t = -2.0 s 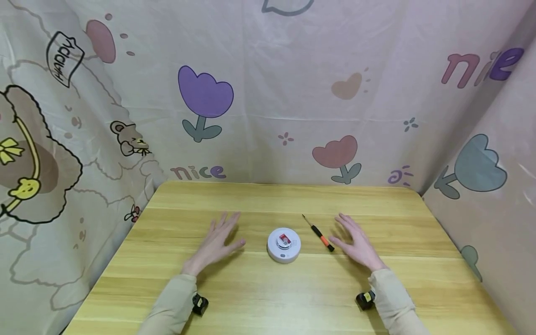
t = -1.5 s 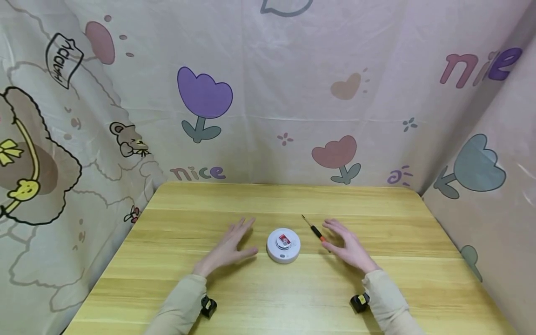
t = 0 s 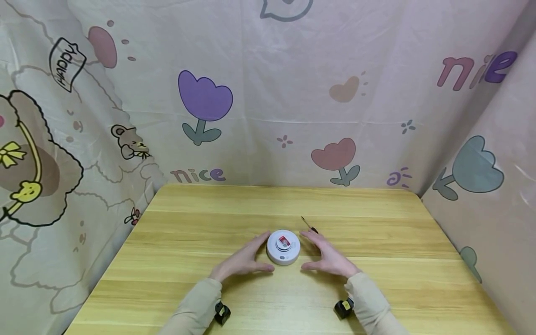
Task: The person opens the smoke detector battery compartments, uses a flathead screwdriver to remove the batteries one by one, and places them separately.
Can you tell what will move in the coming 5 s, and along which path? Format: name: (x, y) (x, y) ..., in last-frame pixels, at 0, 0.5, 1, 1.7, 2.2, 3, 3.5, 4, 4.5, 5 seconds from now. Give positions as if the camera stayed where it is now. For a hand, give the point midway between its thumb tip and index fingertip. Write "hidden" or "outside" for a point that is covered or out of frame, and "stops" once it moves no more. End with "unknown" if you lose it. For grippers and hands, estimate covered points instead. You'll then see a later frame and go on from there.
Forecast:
right hand: (297, 252) (293, 252) (289, 252) (287, 251) (286, 250) (290, 249) (292, 245) stops

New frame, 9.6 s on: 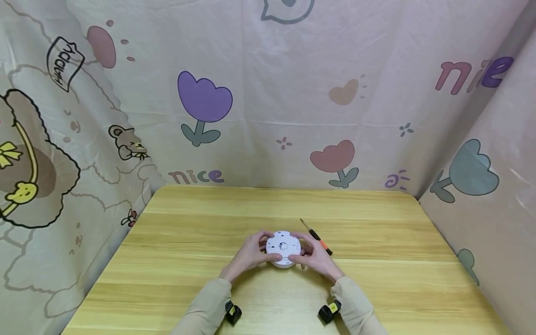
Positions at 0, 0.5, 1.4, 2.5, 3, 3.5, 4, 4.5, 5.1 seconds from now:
white oblong battery cover plate: (283, 247) (284, 247) (283, 245) (299, 236) (312, 230) (325, 226) (336, 228) stops
right hand: (286, 248) (285, 249) (284, 249) (299, 242) (313, 237) (325, 233) (337, 234) stops

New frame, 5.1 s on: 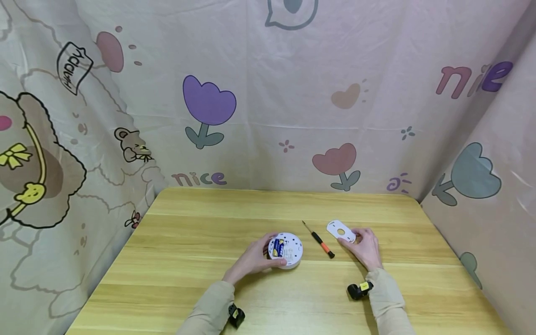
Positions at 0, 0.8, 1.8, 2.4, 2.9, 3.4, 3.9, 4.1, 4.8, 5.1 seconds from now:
right hand: (342, 238) (346, 231) (318, 243) (315, 245) (315, 241) (315, 238) (317, 238) (315, 240) (314, 242) (316, 244)

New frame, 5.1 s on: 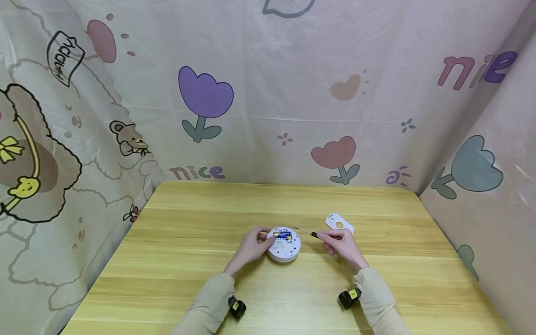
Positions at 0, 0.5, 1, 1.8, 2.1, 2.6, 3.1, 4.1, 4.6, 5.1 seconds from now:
right hand: (314, 238) (316, 238) (318, 235) (316, 233) (313, 231) (309, 231) (306, 232) (307, 232) (310, 233) (305, 232)

